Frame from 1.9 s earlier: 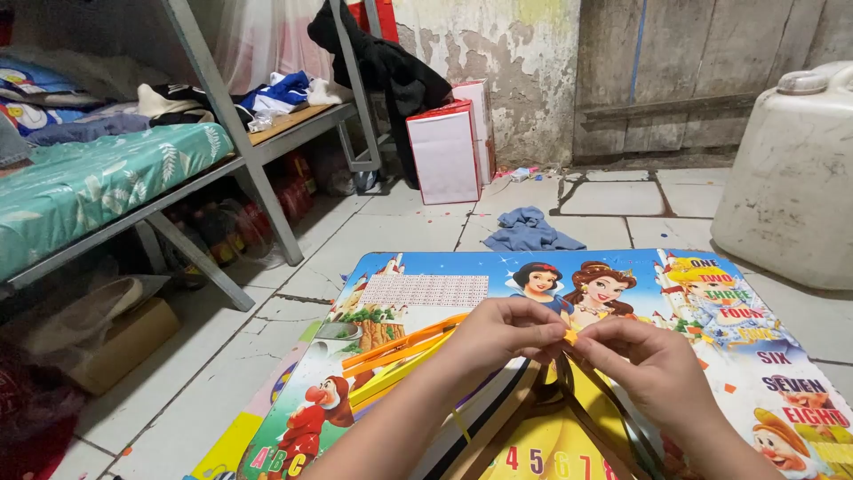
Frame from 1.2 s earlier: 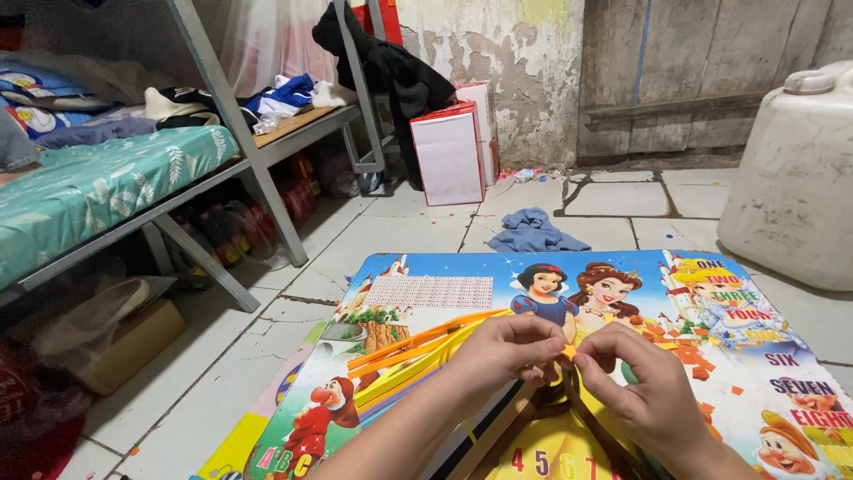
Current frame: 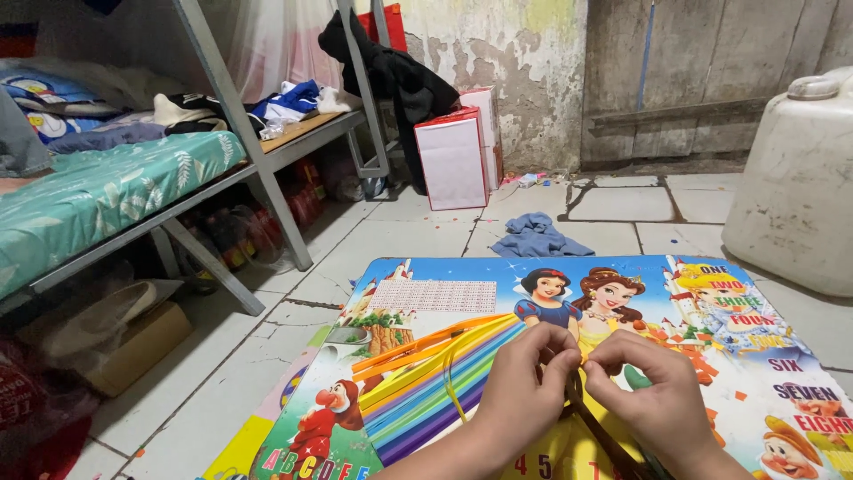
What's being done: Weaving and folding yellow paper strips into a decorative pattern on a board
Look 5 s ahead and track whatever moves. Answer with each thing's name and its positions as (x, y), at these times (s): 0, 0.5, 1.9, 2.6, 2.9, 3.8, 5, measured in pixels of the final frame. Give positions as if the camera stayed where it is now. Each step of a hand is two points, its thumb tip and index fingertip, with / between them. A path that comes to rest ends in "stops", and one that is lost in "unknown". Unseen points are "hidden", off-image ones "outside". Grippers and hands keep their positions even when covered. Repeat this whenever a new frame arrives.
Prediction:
small folded yellow paper star: (582, 361) hidden (561, 383) hidden hidden hidden hidden
left hand: (570, 358)/(574, 361) (570, 354)/(573, 361) (564, 394)/(571, 381) unknown
right hand: (592, 375)/(592, 379) (592, 380)/(595, 379) (574, 406)/(567, 396) (592, 381)/(582, 380) (596, 360)/(583, 354) (633, 340)/(613, 327) (623, 345)/(607, 335)

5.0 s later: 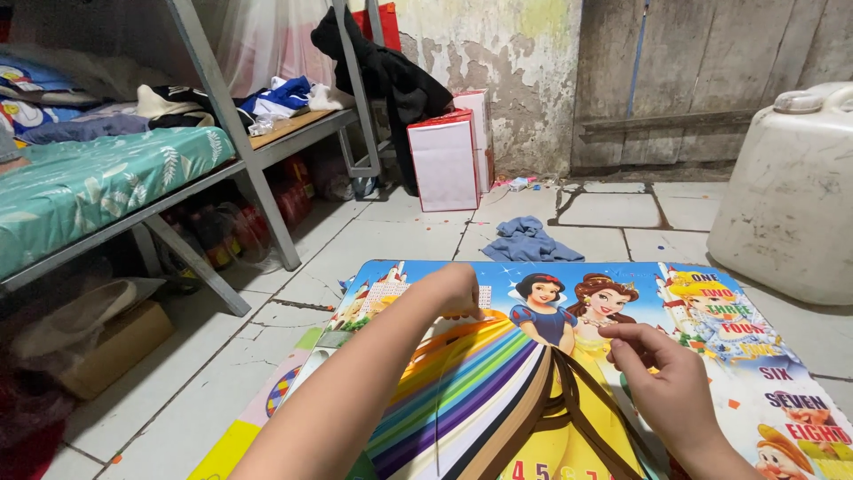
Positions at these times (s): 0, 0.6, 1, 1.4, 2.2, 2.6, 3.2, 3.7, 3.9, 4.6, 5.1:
left hand: (478, 320)/(474, 314) (501, 313)/(481, 318) (491, 316)/(497, 311) (503, 313)/(507, 312) (505, 313)/(509, 317) (508, 318)/(515, 324) (502, 324)/(506, 321) (519, 321)/(510, 319) (519, 324)/(515, 318) (502, 315)/(506, 313) (627, 318)/(628, 324)
right hand: (618, 348)/(601, 338) (616, 351)/(601, 343) (614, 354)/(599, 345) (613, 355)/(598, 347) (608, 357)/(594, 351) (608, 357)/(593, 350) (605, 358)/(590, 352) (604, 358)/(590, 353) (601, 358)/(587, 354) (600, 360)/(584, 355) (637, 326)/(606, 337)

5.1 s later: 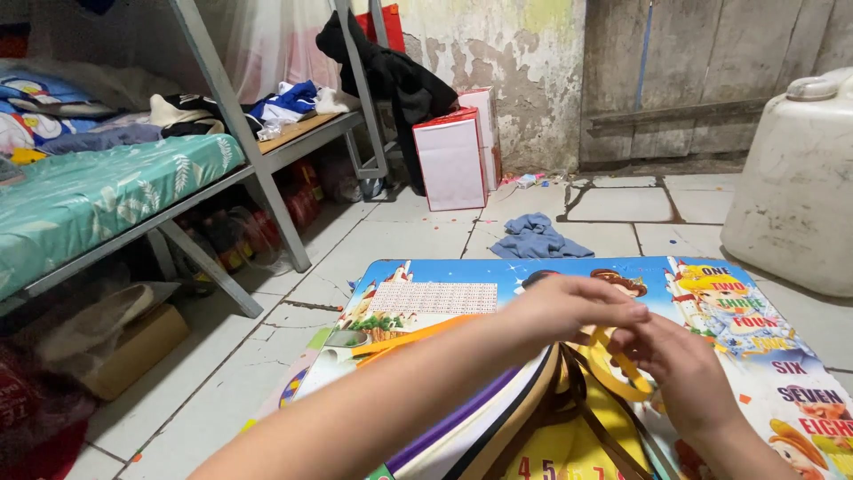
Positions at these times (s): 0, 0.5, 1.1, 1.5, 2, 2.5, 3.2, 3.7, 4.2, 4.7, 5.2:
long golden-yellow paper strip: (612, 372) (576, 379) (577, 405) (580, 402) (589, 416) (601, 418) (546, 397) (570, 405) (588, 419) (601, 398) (605, 354)
left hand: (632, 311)/(634, 317) (617, 299)/(624, 303) (617, 314)/(629, 315) (602, 354)/(603, 348) (596, 374)/(593, 370) (581, 351)/(582, 347) (572, 350)/(575, 345) (578, 341)/(581, 334) (602, 365)/(604, 353) (609, 338)/(599, 342) (589, 330)/(591, 342)
right hand: (644, 319)/(612, 331) (621, 345)/(591, 353) (606, 340)/(594, 341) (612, 347)/(609, 356) (615, 345)/(602, 341) (615, 362)/(601, 354) (620, 354)/(598, 356) (610, 360)/(600, 364) (627, 359)/(609, 361) (627, 352)/(593, 330) (595, 366)/(607, 331)

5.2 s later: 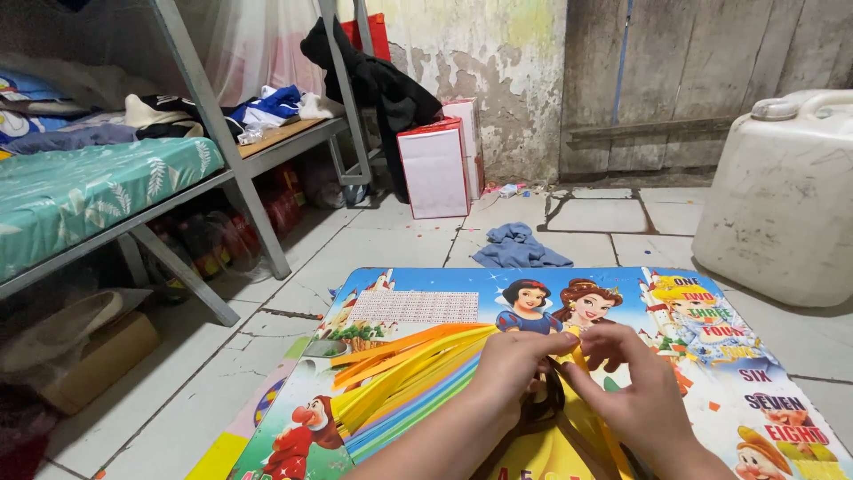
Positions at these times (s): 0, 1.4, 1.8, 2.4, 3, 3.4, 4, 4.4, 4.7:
long golden-yellow paper strip: (581, 363) (585, 343) (580, 340) (570, 340) (556, 394) (559, 394) (558, 404) (574, 408) (577, 409)
left hand: (567, 340)/(569, 352) (572, 366)/(575, 344) (570, 349)/(575, 333) (564, 339)/(568, 332) (569, 355)/(566, 350) (564, 367)/(573, 343) (566, 360)/(566, 359) (566, 358)/(567, 356) (564, 347)/(568, 333)
right hand: (572, 375)/(584, 340) (593, 355)/(588, 328) (590, 359)/(581, 330) (594, 354)/(579, 336) (591, 356)/(578, 361) (598, 348)/(584, 353) (584, 363)/(574, 366) (585, 360)/(579, 361) (573, 377)/(567, 336)

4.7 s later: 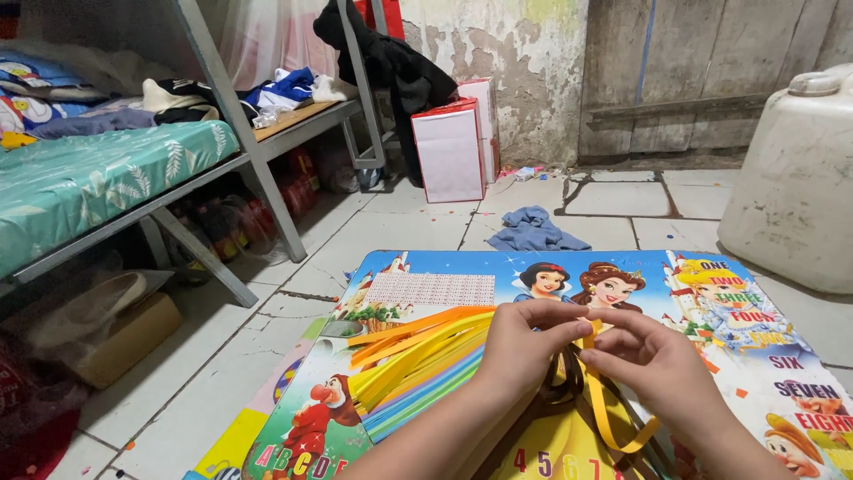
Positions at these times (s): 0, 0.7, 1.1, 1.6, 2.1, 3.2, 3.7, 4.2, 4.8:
long golden-yellow paper strip: (596, 393) (617, 385) (612, 390) (611, 392) (598, 394) (594, 386) (607, 390) stops
left hand: (583, 330)/(588, 316) (591, 330)/(590, 329) (592, 345)/(588, 346) (585, 332)/(583, 324) (587, 332)/(587, 320) (587, 327)/(587, 328) (595, 341)/(593, 340) (589, 348)/(588, 350) (589, 342)/(588, 342)
right hand: (592, 361)/(586, 319) (613, 343)/(603, 341) (616, 338)/(605, 343) (598, 363)/(590, 318) (596, 359)/(593, 340) (604, 352)/(597, 346) (614, 345)/(603, 346) (609, 347)/(600, 350) (607, 355)/(599, 332)

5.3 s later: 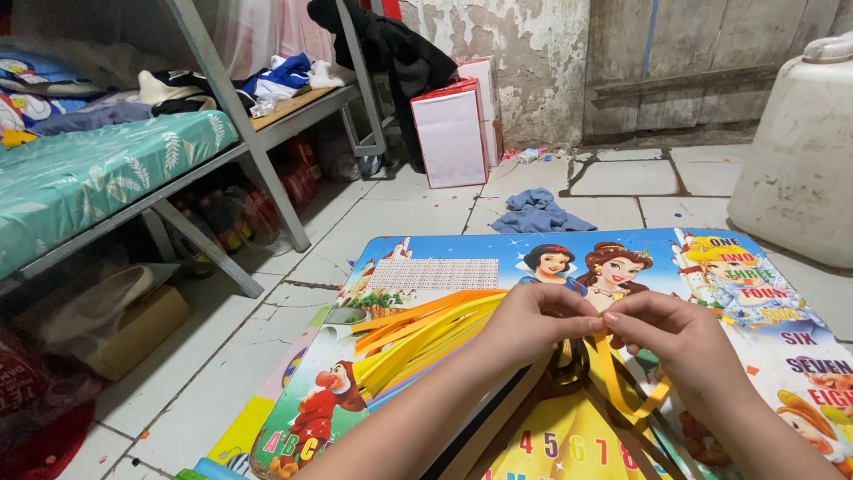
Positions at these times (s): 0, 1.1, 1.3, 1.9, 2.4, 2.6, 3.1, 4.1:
right hand: (617, 323)/(606, 324) (610, 331)/(600, 331) (611, 327)/(599, 327) (603, 338)/(594, 303) (606, 334)/(596, 326) (609, 329)/(599, 331) (618, 326)/(604, 324) (602, 341)/(598, 323)

